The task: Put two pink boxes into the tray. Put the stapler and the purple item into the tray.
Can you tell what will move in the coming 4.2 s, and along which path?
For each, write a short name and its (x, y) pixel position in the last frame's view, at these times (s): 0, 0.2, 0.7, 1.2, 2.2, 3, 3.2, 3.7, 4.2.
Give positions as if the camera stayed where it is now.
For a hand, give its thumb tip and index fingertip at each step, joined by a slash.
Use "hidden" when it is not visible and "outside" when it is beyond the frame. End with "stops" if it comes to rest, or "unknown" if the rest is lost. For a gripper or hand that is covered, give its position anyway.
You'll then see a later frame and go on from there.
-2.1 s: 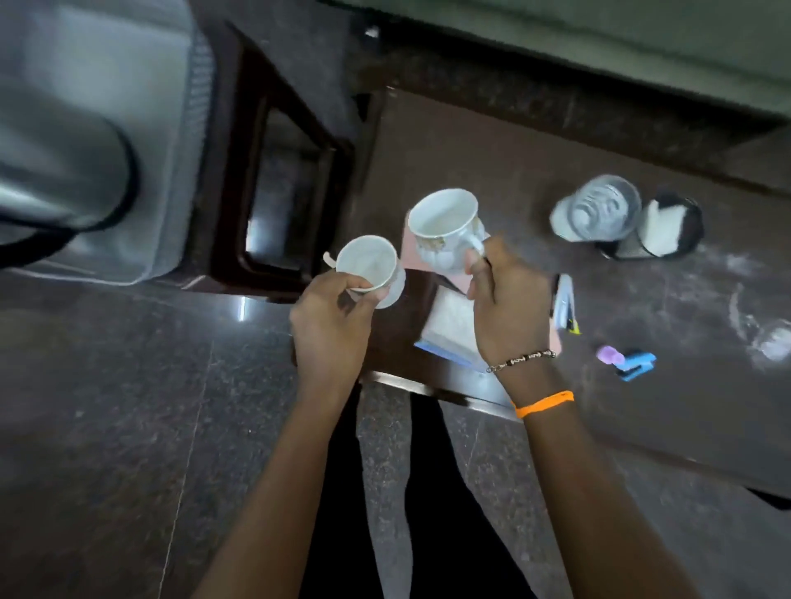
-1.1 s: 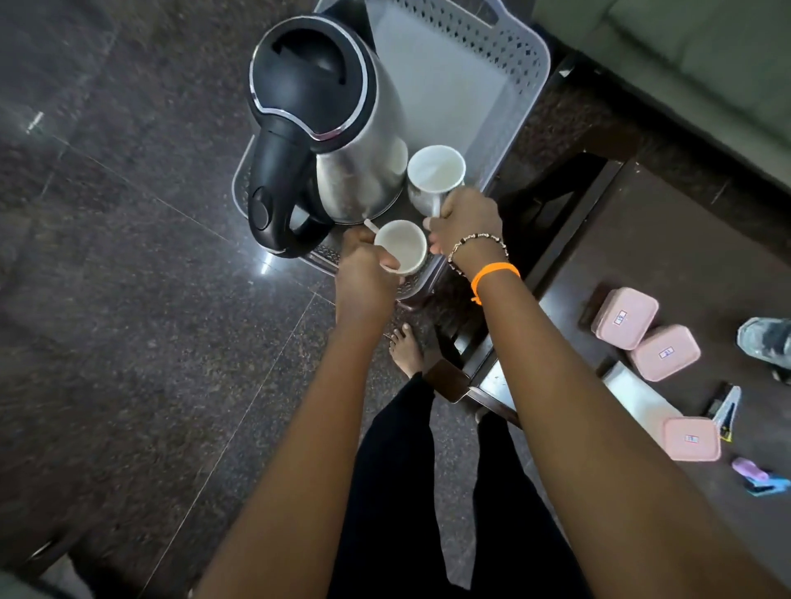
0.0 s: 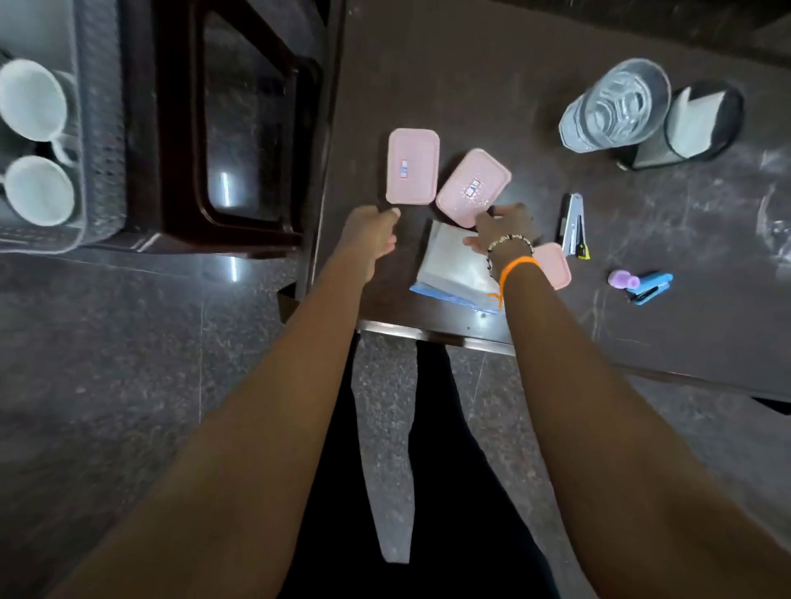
pink box: (412, 167) (415, 170) (232, 138) outside hidden hidden hidden hidden hidden
pink box: (473, 188) (476, 189) (329, 136) outside outside stops
silver and yellow stapler: (575, 226) (575, 226) (575, 226) (575, 226) (575, 226) (575, 226) (581, 224) (609, 206) (326, 138)
small purple item: (623, 280) (623, 280) (623, 280) (623, 280) (623, 280) (623, 280) (618, 281) (625, 265) (398, 150)
left hand: (397, 214)/(394, 218) (399, 201)/(394, 193) (209, 183)/(195, 167) outside (170, 135)/(190, 132) (581, 246)/(592, 223) (581, 250)/(601, 222) (602, 238)/(605, 234) (345, 177)/(352, 160)
right hand: (476, 221)/(484, 220) (480, 221)/(480, 219) (371, 162)/(363, 157) outside (283, 135)/(260, 131) (638, 286)/(644, 275) (630, 283)/(618, 274) (637, 275)/(633, 258) (405, 154)/(401, 140)

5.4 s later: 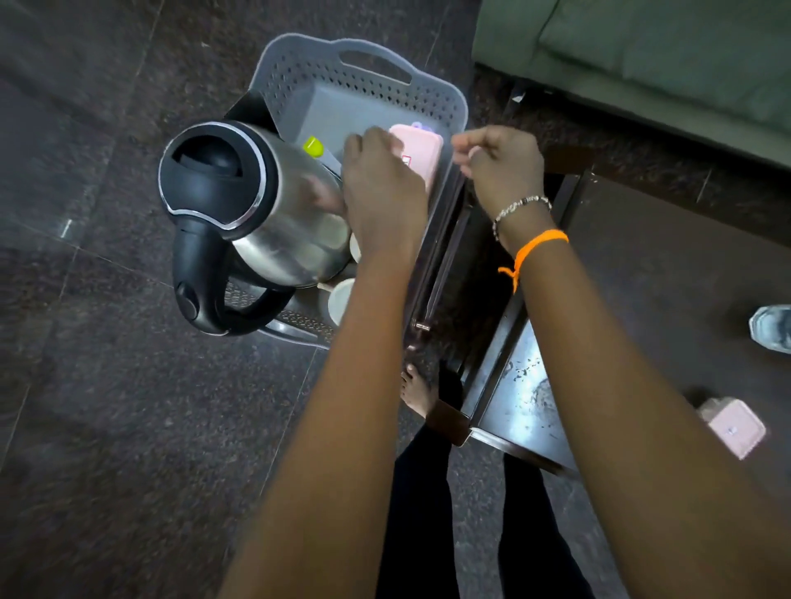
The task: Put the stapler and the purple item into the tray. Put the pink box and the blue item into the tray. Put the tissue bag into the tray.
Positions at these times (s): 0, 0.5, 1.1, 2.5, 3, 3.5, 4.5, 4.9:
pink box: (734, 427) (734, 427) (756, 442) (491, 288) (361, 81) (340, 115) (350, 130) (350, 130)
small blue stapler: outside outside outside (546, 292) (480, 238) (453, 169) (372, 109) (372, 109)
left hand: (384, 162)/(390, 143) (585, 358)/(604, 354) (742, 448)/(739, 412) (453, 317)/(494, 305) (358, 117)/(361, 100) (365, 138)/(359, 129) (553, 334)/(570, 329) (678, 458)/(678, 459)
right hand: (481, 162)/(453, 150) (655, 367)/(631, 350) outside (592, 320)/(578, 321) (493, 246)/(465, 235) (465, 174)/(434, 158) (609, 346)/(588, 332) (714, 450)/(710, 424)

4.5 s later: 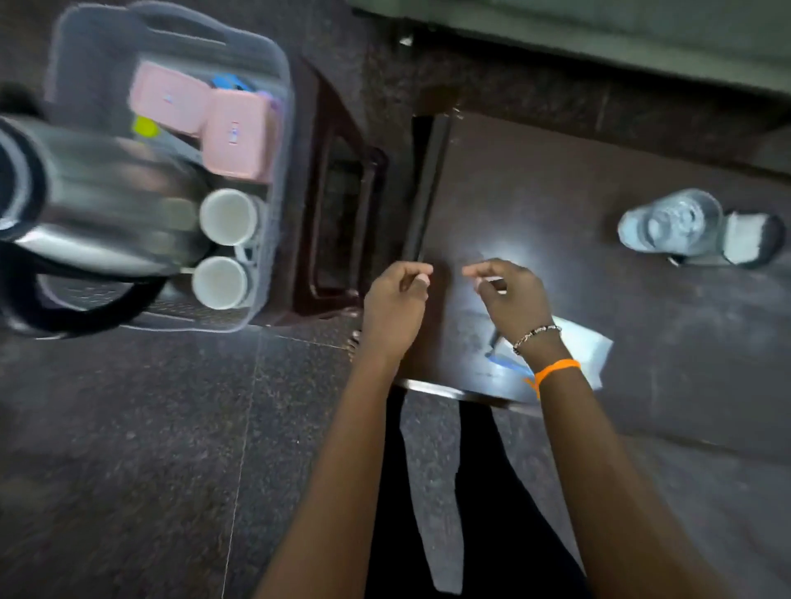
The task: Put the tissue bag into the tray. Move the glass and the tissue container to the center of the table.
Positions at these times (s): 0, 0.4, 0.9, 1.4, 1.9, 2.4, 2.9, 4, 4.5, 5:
tissue bag with blue zip: (566, 352) (572, 358) (542, 394) (492, 341) (271, 187) (136, 97) (133, 88) (206, 114) hidden hidden
left hand: (419, 279)/(435, 271) (560, 372)/(563, 373) (503, 369)/(510, 359) (476, 337)/(452, 322) (245, 202)/(231, 186) (203, 175)/(182, 119) (229, 170)/(199, 122) (504, 307)/(516, 291) (688, 283)/(689, 272) (687, 270)/(674, 241)
right hand: (481, 282)/(462, 272) (603, 360)/(601, 337) (551, 376)/(577, 351) (483, 326)/(500, 326) (345, 225)/(393, 181) (209, 105)/(229, 62) (250, 134)/(242, 72) (563, 302)/(542, 292) (789, 313)/(762, 300) (780, 283)/outside

